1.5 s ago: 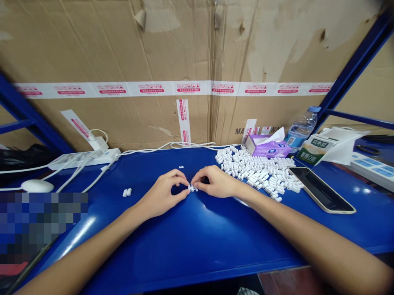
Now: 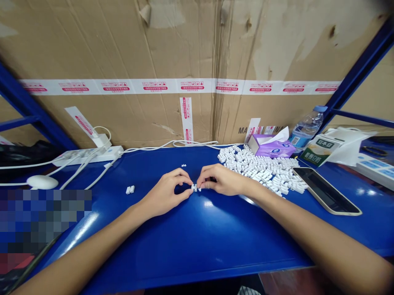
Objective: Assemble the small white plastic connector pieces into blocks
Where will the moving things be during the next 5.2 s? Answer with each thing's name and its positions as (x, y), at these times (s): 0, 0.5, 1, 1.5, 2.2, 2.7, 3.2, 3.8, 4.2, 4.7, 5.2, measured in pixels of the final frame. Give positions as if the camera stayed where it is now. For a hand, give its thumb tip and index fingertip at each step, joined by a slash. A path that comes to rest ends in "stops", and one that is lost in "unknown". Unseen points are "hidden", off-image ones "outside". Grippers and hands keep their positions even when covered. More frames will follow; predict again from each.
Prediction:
white plastic connector block: (195, 188) (196, 190) (196, 190) (196, 190) (194, 189) (195, 190) (201, 181) stops
tiny white plastic insert: (183, 166) (183, 166) (183, 166) (183, 166) (183, 166) (183, 166) (184, 164) (190, 169) (199, 178) stops
left hand: (192, 189)/(195, 188) (194, 192)/(198, 191) (194, 193)/(198, 191) (194, 192)/(198, 191) (195, 191)/(195, 191) (194, 191)/(196, 189) (183, 168)/(187, 165) (187, 169)/(190, 171) (197, 177)/(200, 179) (199, 178)/(198, 182) (199, 179)/(199, 183)
right hand: (201, 186)/(196, 190) (201, 185)/(196, 190) (199, 184)/(195, 191) (199, 187)/(194, 191) (198, 191)/(197, 192) (199, 191)/(197, 192) (205, 180)/(200, 179) (208, 182)/(201, 179) (205, 184)/(200, 181) stops

